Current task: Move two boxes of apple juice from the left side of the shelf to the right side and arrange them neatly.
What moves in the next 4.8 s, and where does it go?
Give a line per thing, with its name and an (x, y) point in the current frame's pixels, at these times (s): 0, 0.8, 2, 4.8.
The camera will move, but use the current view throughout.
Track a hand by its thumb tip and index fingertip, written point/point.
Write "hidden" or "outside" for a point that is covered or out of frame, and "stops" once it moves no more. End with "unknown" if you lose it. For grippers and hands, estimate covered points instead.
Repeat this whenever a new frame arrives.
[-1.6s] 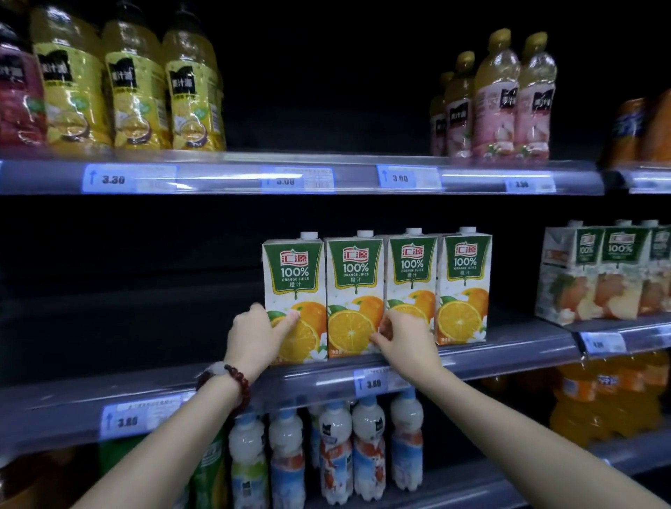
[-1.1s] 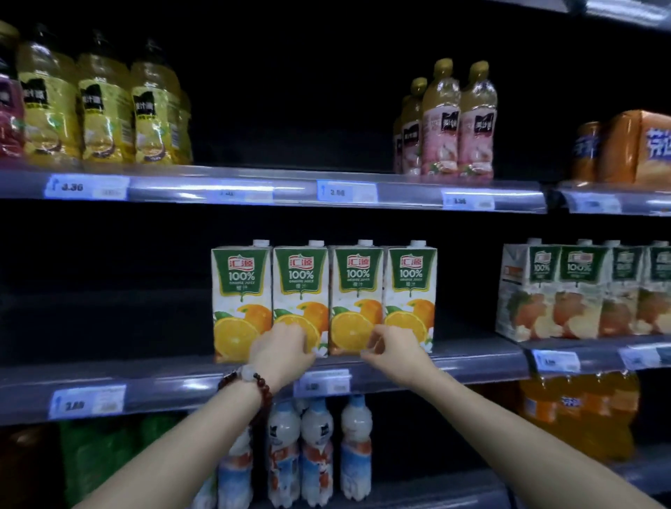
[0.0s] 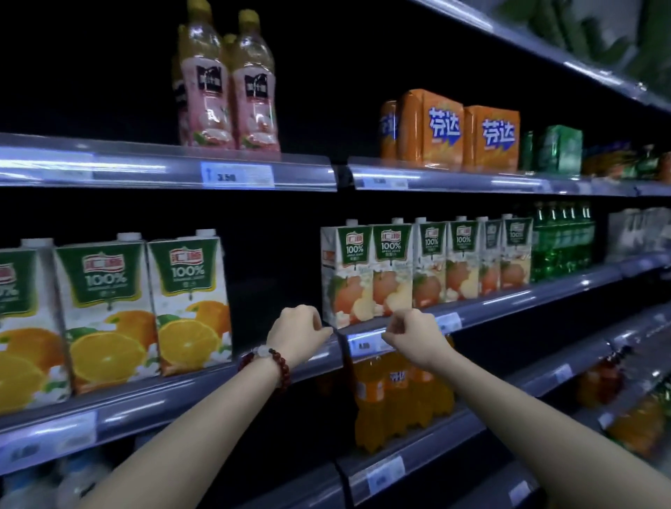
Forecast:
left hand: (329, 325)/(320, 332) (352, 292)/(318, 281) (354, 292)/(340, 284) (430, 262)/(420, 280)
right hand: (383, 332)/(390, 335) (396, 282)/(402, 279) (398, 281)/(394, 281) (477, 265)/(471, 274)

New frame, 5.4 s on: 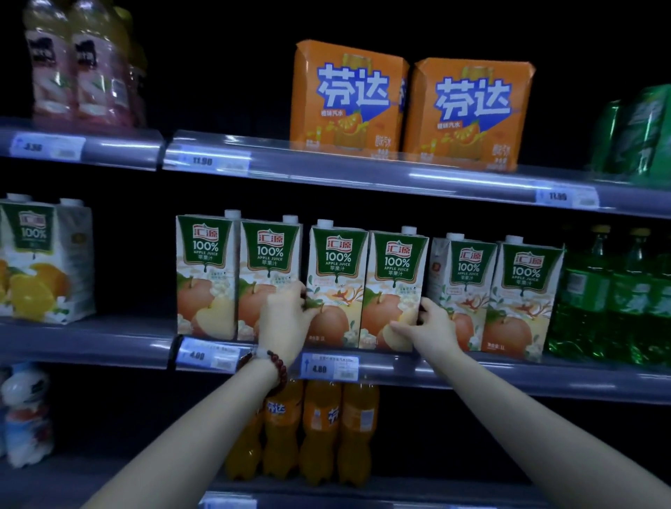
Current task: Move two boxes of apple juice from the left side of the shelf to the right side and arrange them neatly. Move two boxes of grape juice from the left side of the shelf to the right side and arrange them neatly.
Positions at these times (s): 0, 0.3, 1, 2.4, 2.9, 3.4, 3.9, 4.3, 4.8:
apple juice carton: (462, 295) (462, 295) (462, 295) (455, 295) (448, 298) stops
left hand: (318, 307)/(307, 295) (315, 317)/(308, 298) (364, 325)/(359, 319) (453, 308)/(432, 298) (444, 312)/(422, 289) (450, 311)/(430, 316) (517, 357)/(502, 352) (575, 375)/(568, 366) outside
right hand: (387, 324)/(402, 307) (386, 324)/(404, 307) (414, 327)/(427, 319) (513, 322)/(515, 308) (500, 324)/(504, 309) (497, 319)/(505, 310) (544, 356)/(546, 350) (637, 394)/(637, 391) outside

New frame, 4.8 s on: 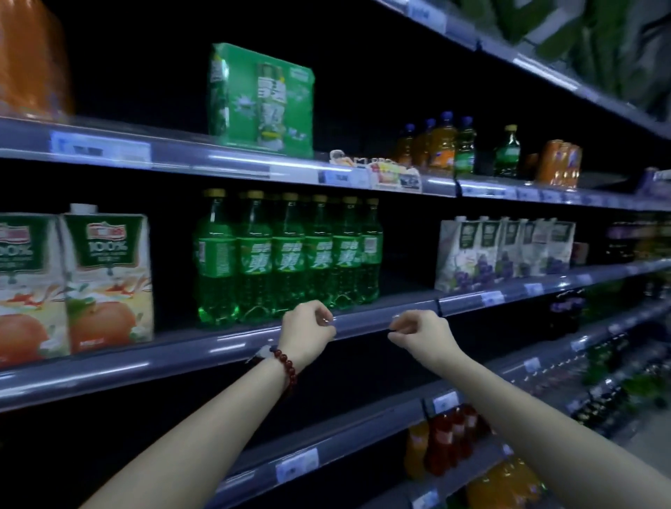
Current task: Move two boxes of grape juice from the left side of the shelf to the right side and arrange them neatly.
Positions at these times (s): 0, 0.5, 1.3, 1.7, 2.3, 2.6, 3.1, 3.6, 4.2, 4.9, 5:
left hand: (331, 328)/(334, 323) (436, 319)/(438, 314) (459, 271)/(441, 266) (460, 266)/(434, 257) (453, 267)/(429, 256) (453, 266)/(437, 262) (493, 271)/(491, 279) (518, 265)/(491, 257) (504, 263)/(491, 259) stops
right hand: (389, 334)/(391, 330) (477, 326)/(477, 325) (493, 283)/(495, 284) (491, 269)/(499, 266) (477, 265)/(476, 261) (475, 266)/(478, 265) (502, 264)/(503, 265) (532, 259)/(535, 256) (523, 260)/(518, 256) stops

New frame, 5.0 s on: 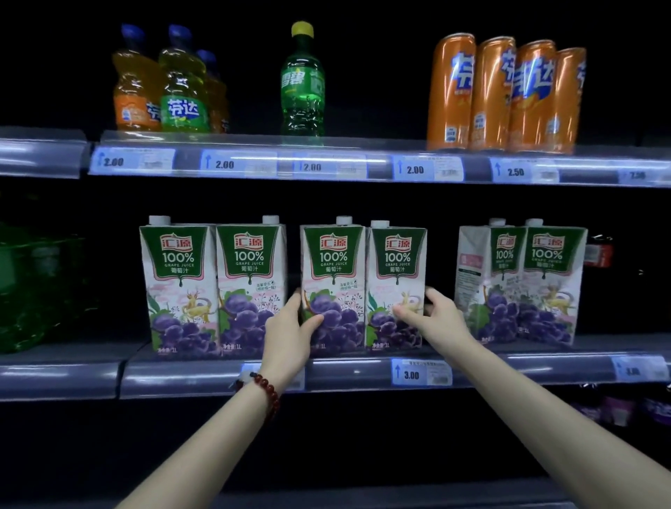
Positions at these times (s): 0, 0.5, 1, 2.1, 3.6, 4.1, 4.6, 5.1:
grape juice carton: (333, 291) (324, 289) (320, 290) stops
grape juice carton: (396, 289) (386, 290) stops
grape juice carton: (490, 284) (490, 284) (490, 284) (488, 284) (449, 288) stops
grape juice carton: (549, 285) (549, 285) (549, 285) (546, 284) (504, 288) stops
left hand: (320, 310)/(313, 296) (316, 313)/(293, 318) (305, 310)/(292, 314) (498, 308)/(461, 293) (438, 308)/(423, 308) (435, 320)/(421, 302) (435, 318)/(421, 306) (419, 313)/(418, 313)
right hand: (389, 305)/(401, 295) (382, 301)/(408, 288) (382, 309)/(399, 296) (557, 310)/(586, 302) (521, 313)/(513, 303) (519, 315)/(510, 306) (519, 316)/(508, 309) (525, 318)/(528, 322)

